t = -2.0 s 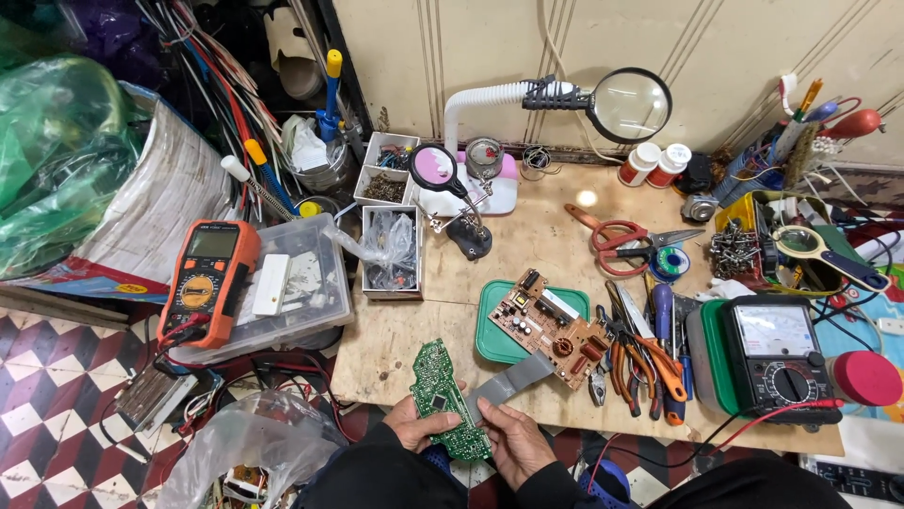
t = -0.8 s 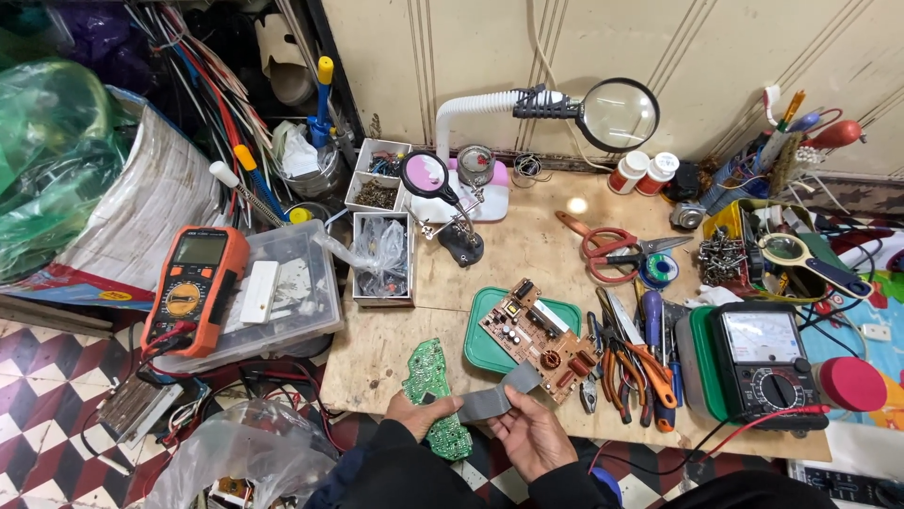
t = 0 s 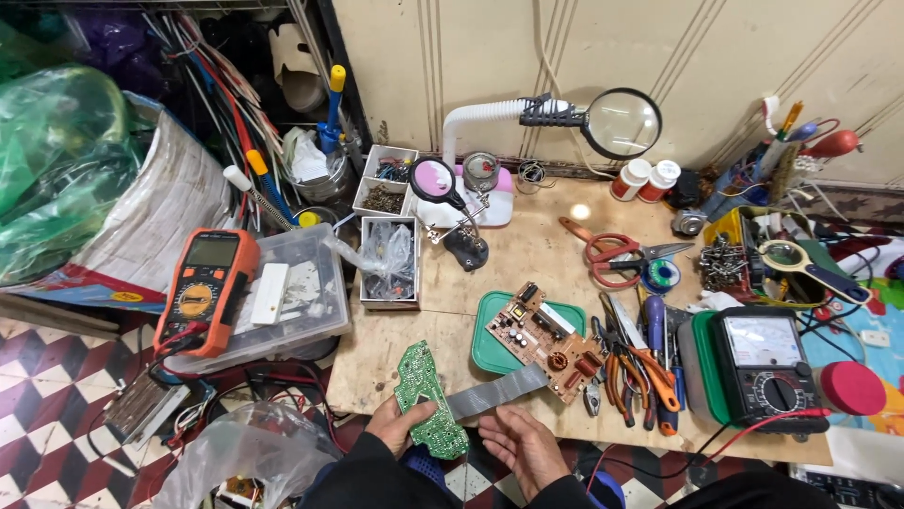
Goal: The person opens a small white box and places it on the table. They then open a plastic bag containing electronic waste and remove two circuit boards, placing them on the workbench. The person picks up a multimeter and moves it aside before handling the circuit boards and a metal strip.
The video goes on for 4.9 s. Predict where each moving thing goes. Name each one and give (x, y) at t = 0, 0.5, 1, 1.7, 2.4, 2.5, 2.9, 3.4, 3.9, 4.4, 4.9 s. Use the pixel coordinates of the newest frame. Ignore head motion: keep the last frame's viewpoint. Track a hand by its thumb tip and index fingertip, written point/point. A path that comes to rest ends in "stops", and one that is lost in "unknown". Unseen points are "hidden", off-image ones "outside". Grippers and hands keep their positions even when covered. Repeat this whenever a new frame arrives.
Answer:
green-backed circuit board with LCD: (428, 402) (426, 396) (428, 390) (416, 369) (412, 371) (416, 377) (422, 386) (487, 329) (595, 288) (594, 292) (573, 313)
brown circuit board with coils: (545, 341) (545, 341) (553, 342) (551, 326) (546, 318) (544, 319) (536, 332) (544, 329) (544, 329) (536, 332) (531, 341)
gray ribbon cable: (496, 393) (496, 390) (496, 386) (495, 358) (487, 356) (487, 360) (487, 369) (519, 352) (554, 334) (556, 342) (549, 352)
left hand: (434, 403)/(430, 390) (427, 396)/(393, 376) (423, 391)/(401, 365) (406, 376)/(405, 354) (394, 369)/(381, 352) (395, 367)/(389, 354) (400, 373)/(386, 327) (471, 303)/(451, 271) (462, 329)/(452, 310) (491, 299)/(488, 297) (487, 313)/(487, 306)
right hand: (497, 407)/(494, 409) (554, 410)/(554, 405) (598, 395)/(592, 391) (579, 379)/(579, 377) (575, 366)/(572, 364) (572, 367)/(572, 367) (559, 383)/(556, 391) (506, 401)/(523, 335) (628, 311)/(626, 298) (630, 311)/(623, 299) (605, 327)/(598, 323)

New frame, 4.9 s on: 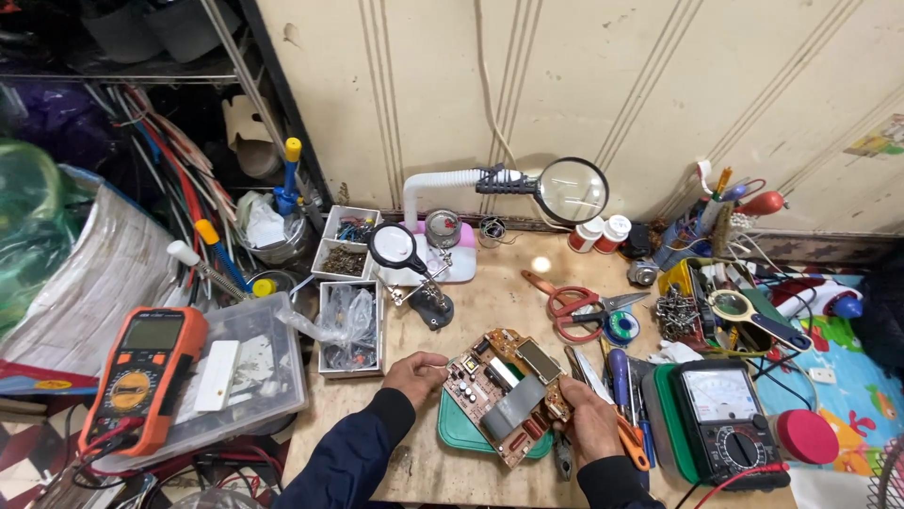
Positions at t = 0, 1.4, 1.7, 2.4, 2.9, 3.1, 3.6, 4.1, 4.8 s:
green-backed circuit board with LCD: (533, 369) (512, 375) stops
brown circuit board with coils: (492, 403) (482, 419) (480, 407) stops
gray ribbon cable: (513, 407) (533, 418) (529, 406) stops
left hand: (448, 373)/(448, 366) (433, 450)/(434, 397) (434, 381)/(430, 365) (441, 354)/(434, 359) (431, 346)/(431, 347) (432, 344)/(434, 342) (455, 335)/(455, 327) (487, 320)/(487, 308) (541, 358)/(538, 355)
right hand: (564, 383)/(557, 379) (552, 369)/(559, 359) (541, 336)/(539, 331) (500, 322)/(506, 330) (505, 323)/(509, 323) (500, 327)/(501, 330) (506, 320)/(508, 323) (508, 323)/(509, 315) (541, 348)/(537, 342)

